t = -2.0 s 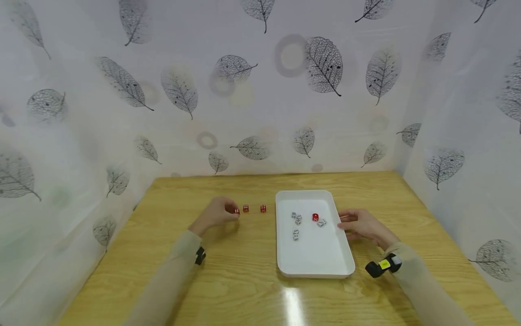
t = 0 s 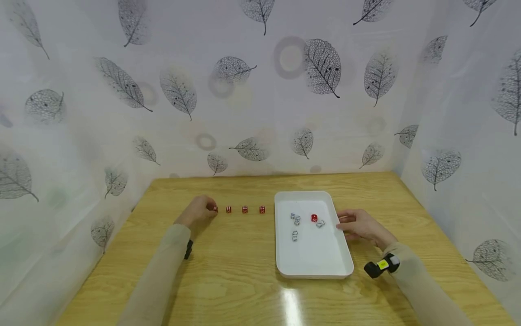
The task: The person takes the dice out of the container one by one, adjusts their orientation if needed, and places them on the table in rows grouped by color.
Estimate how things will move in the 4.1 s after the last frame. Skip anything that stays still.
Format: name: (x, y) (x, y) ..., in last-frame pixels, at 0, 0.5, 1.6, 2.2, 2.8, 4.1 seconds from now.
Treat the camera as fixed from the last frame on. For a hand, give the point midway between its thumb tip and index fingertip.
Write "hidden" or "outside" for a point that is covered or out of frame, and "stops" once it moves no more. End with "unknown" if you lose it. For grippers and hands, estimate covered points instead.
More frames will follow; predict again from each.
left hand: (216, 212) (215, 216) (248, 222) (268, 222) (290, 219) (314, 221)

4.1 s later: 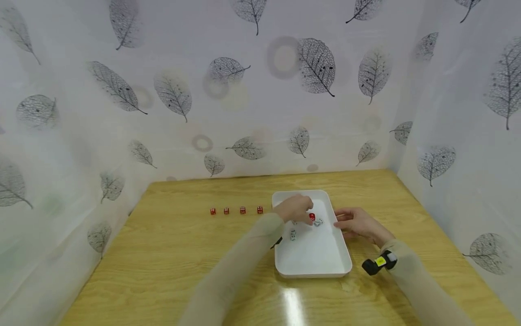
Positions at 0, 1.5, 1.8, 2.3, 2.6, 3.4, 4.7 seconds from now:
red die: (312, 216) (316, 207) (311, 205) (297, 203) (286, 200) (259, 201) (211, 203)
left hand: (312, 219) (317, 212) (313, 210) (299, 209) (289, 206) (261, 206) (214, 207)

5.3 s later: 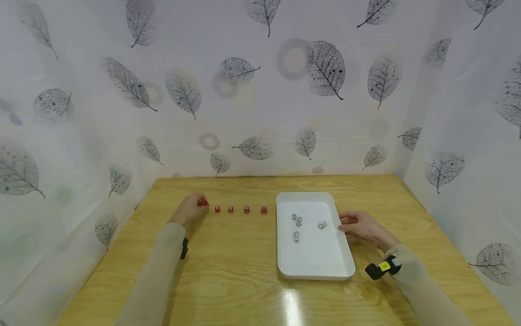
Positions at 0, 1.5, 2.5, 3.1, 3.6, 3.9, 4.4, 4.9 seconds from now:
left hand: (207, 207) (203, 212) (205, 207) (237, 210) (263, 213) (280, 216) (297, 234) (297, 242)

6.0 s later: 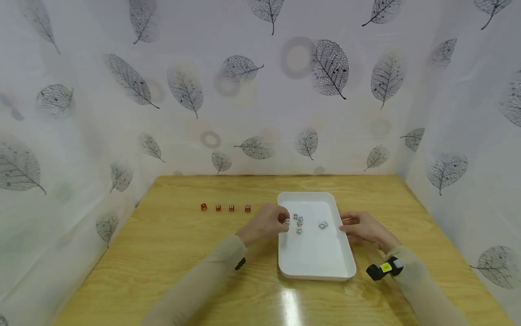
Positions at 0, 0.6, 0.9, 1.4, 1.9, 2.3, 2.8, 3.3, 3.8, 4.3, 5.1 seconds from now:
small white die: (287, 222) (267, 216) (263, 220) (265, 221) (266, 221) stops
left hand: (288, 225) (268, 221) (264, 223) (266, 225) (268, 226) (269, 225) (271, 226) (267, 228) (268, 215) (287, 213) (299, 234)

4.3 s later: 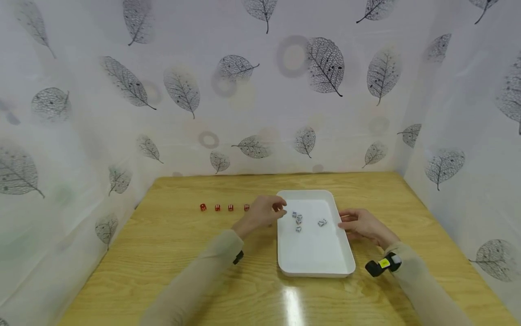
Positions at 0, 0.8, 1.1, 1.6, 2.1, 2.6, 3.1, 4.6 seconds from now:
small white die: (299, 229) (299, 229) (298, 228) (298, 228) (298, 227) (295, 218) (288, 214) (253, 221)
left hand: (286, 211) (298, 232) (299, 235) (299, 234) (299, 232) (298, 222) (290, 217) (255, 225)

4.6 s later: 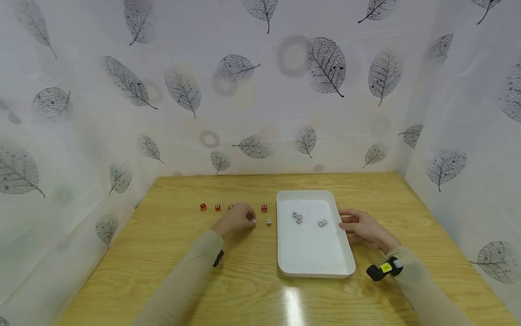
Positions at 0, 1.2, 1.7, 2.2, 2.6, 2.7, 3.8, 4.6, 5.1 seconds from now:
left hand: (255, 225) (256, 225) (256, 225) (256, 220) (264, 213) (266, 212) (293, 205) (294, 219) (295, 215)

